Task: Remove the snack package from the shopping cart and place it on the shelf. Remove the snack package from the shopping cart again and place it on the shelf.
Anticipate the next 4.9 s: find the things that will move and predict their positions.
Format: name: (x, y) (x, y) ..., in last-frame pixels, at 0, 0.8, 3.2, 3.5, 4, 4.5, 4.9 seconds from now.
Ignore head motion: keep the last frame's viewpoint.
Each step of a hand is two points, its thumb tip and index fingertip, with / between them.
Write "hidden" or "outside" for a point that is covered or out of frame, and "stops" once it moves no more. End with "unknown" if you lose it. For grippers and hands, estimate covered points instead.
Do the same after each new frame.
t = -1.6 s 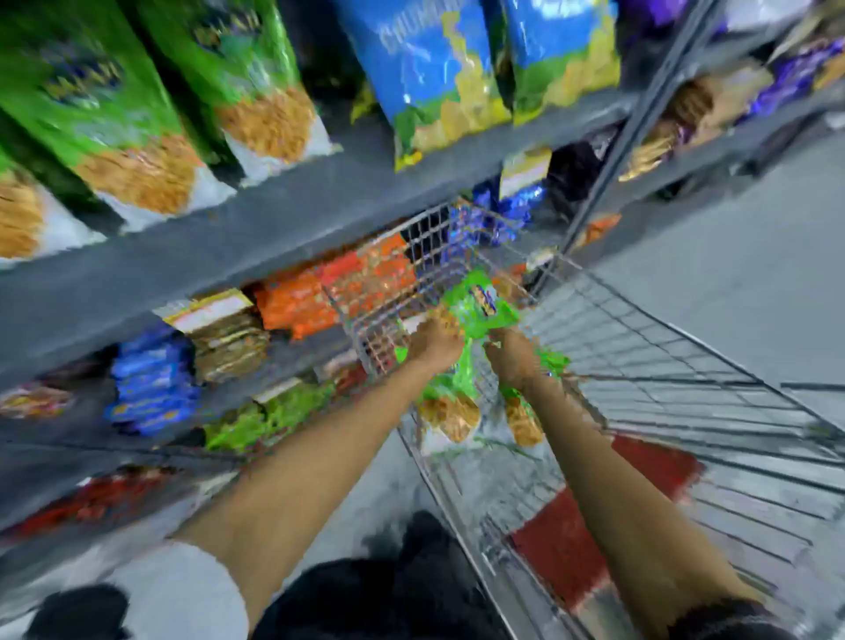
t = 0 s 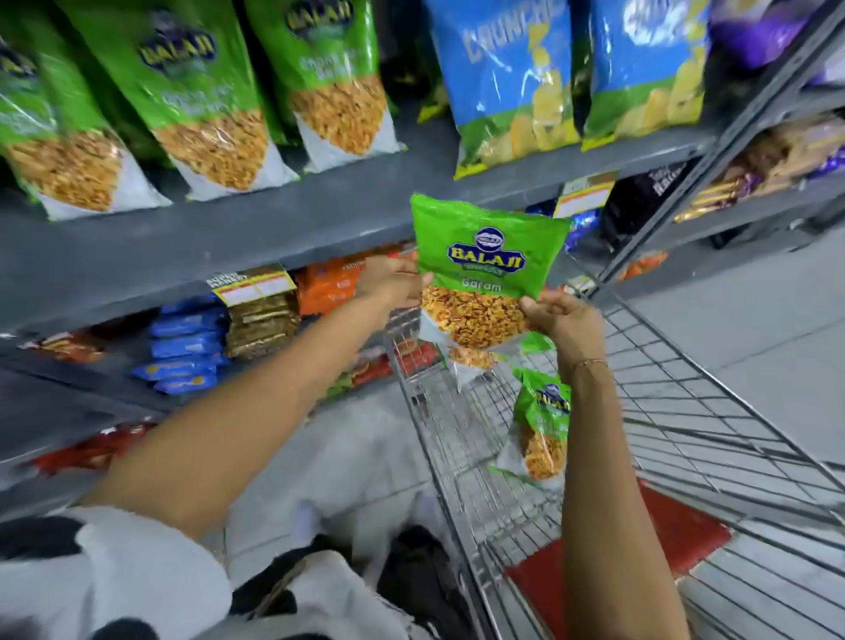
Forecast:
green Balaji snack packet: (482, 274) outside hidden hidden outside stops
green Balaji snack packet: (486, 356) (486, 356) (495, 335) (503, 317) (380, 178) (172, 144) (191, 145)
left hand: (430, 281)/(425, 277) outside (468, 320)/(464, 325) (467, 308)/(461, 314) (297, 196)/(290, 198) (43, 171)/(54, 181) (73, 172)/(85, 184)
right hand: (521, 305)/(532, 300) (40, 172)/(61, 176) (494, 359)/(493, 365) (509, 346)/(517, 350) (403, 200)/(415, 201) (167, 152)/(192, 152) (165, 147)/(191, 153)

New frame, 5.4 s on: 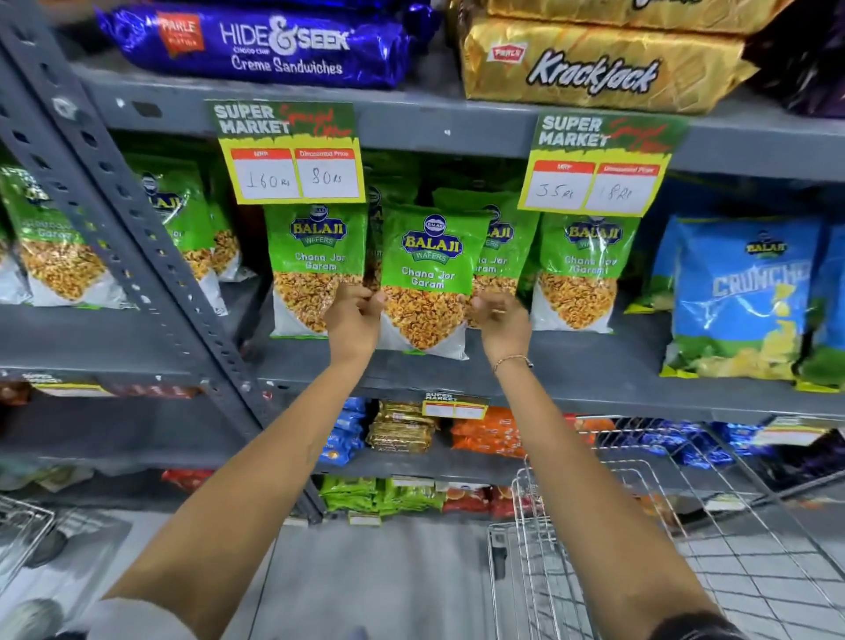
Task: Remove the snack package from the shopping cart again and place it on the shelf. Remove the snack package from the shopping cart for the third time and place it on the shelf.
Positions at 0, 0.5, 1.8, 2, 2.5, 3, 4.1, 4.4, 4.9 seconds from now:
green Balaji snack packet: (429, 280) (460, 279) stops
green Balaji snack packet: outside outside (717, 611) (729, 557) (593, 342) (544, 284) (597, 293) stops
left hand: (382, 290)/(372, 302) (621, 432)/(615, 444) (668, 594)/(648, 588) (671, 541)/(655, 542) (546, 344)/(530, 362) (509, 287)/(493, 305) (583, 358)/(554, 328) (586, 356)/(553, 318) (568, 358)/(542, 346)
right hand: (473, 300)/(476, 303) (651, 474)/(650, 485) outside (731, 609)/(754, 615) (617, 374)/(622, 377) (567, 310)/(575, 315) (608, 361)/(614, 336) (661, 302)/(676, 292) (605, 223)/(594, 227)

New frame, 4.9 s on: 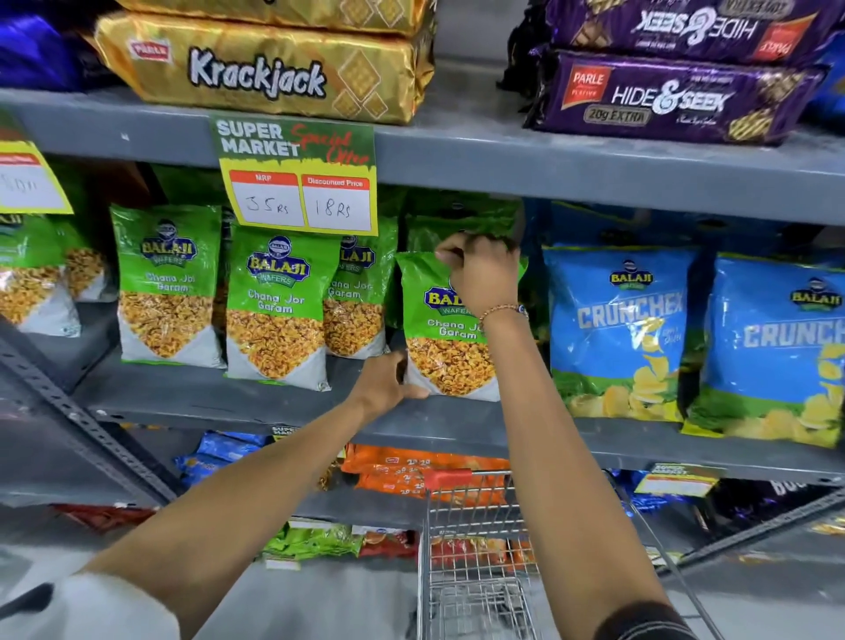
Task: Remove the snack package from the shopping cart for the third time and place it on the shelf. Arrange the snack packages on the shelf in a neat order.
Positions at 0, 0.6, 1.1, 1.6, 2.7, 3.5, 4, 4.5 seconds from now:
left hand: (430, 392)/(404, 378) (419, 253)/(400, 226) (510, 250)/(503, 237) (504, 238)/(503, 239) (419, 390)/(396, 381) (420, 388)/(393, 380) (342, 358)/(343, 344) (258, 372)/(233, 336)
right hand: (447, 248)/(441, 252) (501, 336)/(521, 327) (470, 391)/(490, 378) (469, 391)/(488, 390) (440, 254)/(441, 251) (423, 228)/(419, 233) (352, 337)/(352, 334) (290, 372)/(317, 351)

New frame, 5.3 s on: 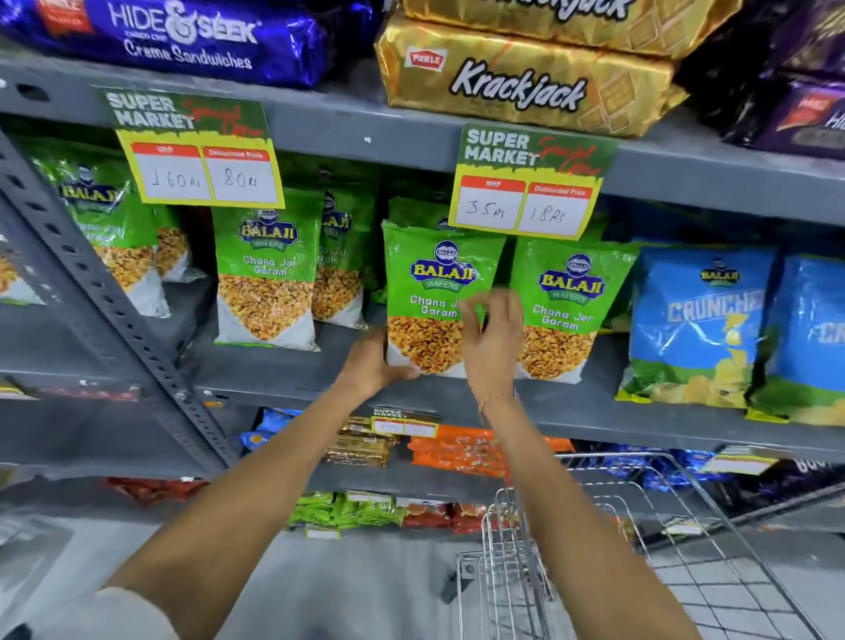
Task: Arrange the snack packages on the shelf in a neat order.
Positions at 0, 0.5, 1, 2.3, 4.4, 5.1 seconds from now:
green Balaji snack packet: (268, 271) (268, 271) (268, 271) (267, 270) (315, 280) (318, 277)
left hand: (422, 374)/(401, 335) (410, 367)/(377, 360) (427, 349)/(386, 306) (295, 296)/(254, 243) (288, 338)/(268, 326) (292, 202)/(296, 184)
right hand: (462, 298)/(469, 299) (440, 217)/(444, 214) (443, 230)/(457, 217) (366, 351)/(364, 340) (298, 202)/(303, 191) (321, 345)/(361, 313)

